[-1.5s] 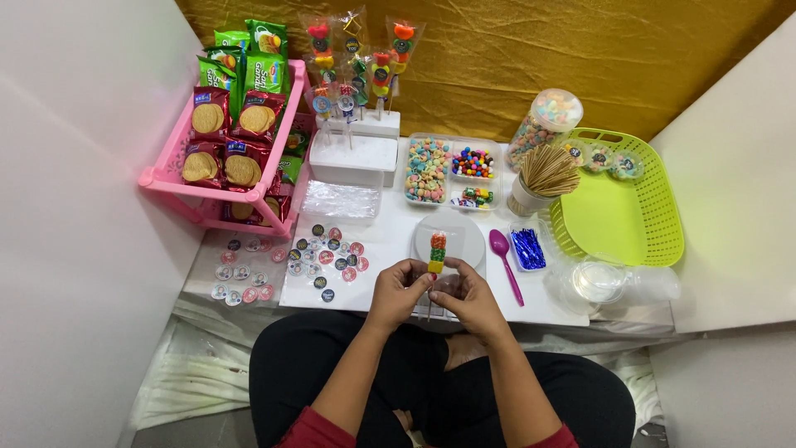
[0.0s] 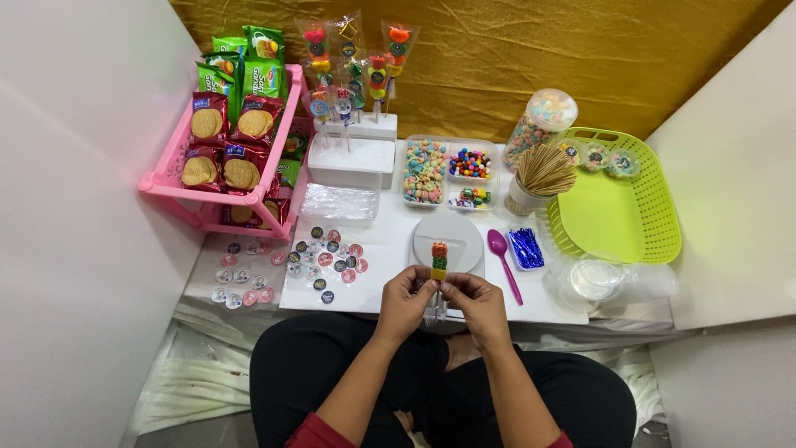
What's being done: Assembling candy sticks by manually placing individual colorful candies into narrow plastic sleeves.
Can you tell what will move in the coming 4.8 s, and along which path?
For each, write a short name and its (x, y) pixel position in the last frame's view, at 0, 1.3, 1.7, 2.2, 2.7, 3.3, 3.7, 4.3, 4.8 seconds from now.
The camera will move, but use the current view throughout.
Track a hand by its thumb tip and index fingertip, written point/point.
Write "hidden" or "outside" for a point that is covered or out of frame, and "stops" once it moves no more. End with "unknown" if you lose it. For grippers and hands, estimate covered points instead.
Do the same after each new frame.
candy skewer in clear plastic sleeve: (439, 265) (456, 260) (452, 260) (443, 264) (444, 265) (446, 274) (455, 288) (437, 274) (429, 268)
left hand: (435, 283)/(435, 279) (442, 283)/(427, 256) (439, 287)/(438, 279) (446, 287)/(435, 277) (445, 289)/(449, 304) (437, 302)/(448, 300) (444, 312)/(453, 314) (432, 301)/(442, 303) (429, 292)/(439, 299)
right hand: (442, 285)/(444, 279) (450, 284)/(444, 284) (450, 284)/(447, 282) (444, 287)/(440, 287) (440, 292)/(439, 287) (471, 257)/(468, 250) (440, 255)/(441, 259) (536, 243)/(533, 241) (532, 241)/(534, 240)

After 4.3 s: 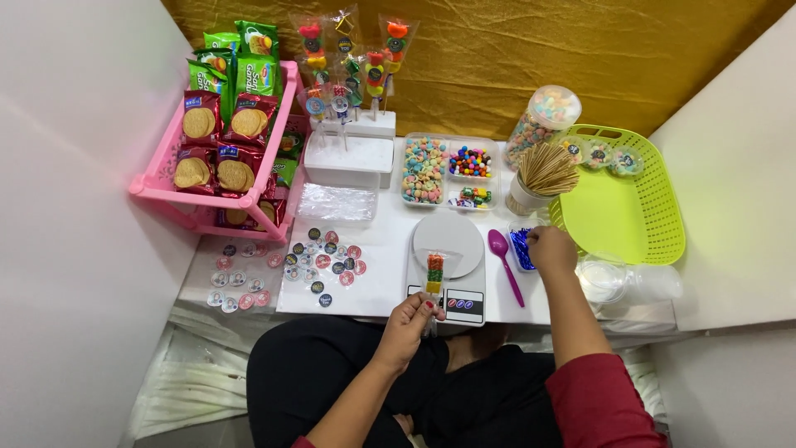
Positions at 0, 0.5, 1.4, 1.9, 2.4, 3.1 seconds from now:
blue twist tie: hidden (527, 230) (437, 296) (433, 296) (425, 297) (424, 298)
left hand: (429, 304)/(439, 305) (425, 295)/(436, 302) (432, 305)/(429, 290) (428, 304)/(425, 292) (429, 303)/(427, 294) (423, 301)/(421, 293)
right hand: (534, 241)/(530, 238) (530, 239)/(532, 238) (444, 303)/(444, 284) (450, 303)/(448, 293) (430, 318)/(420, 307) (426, 311)/(427, 295)

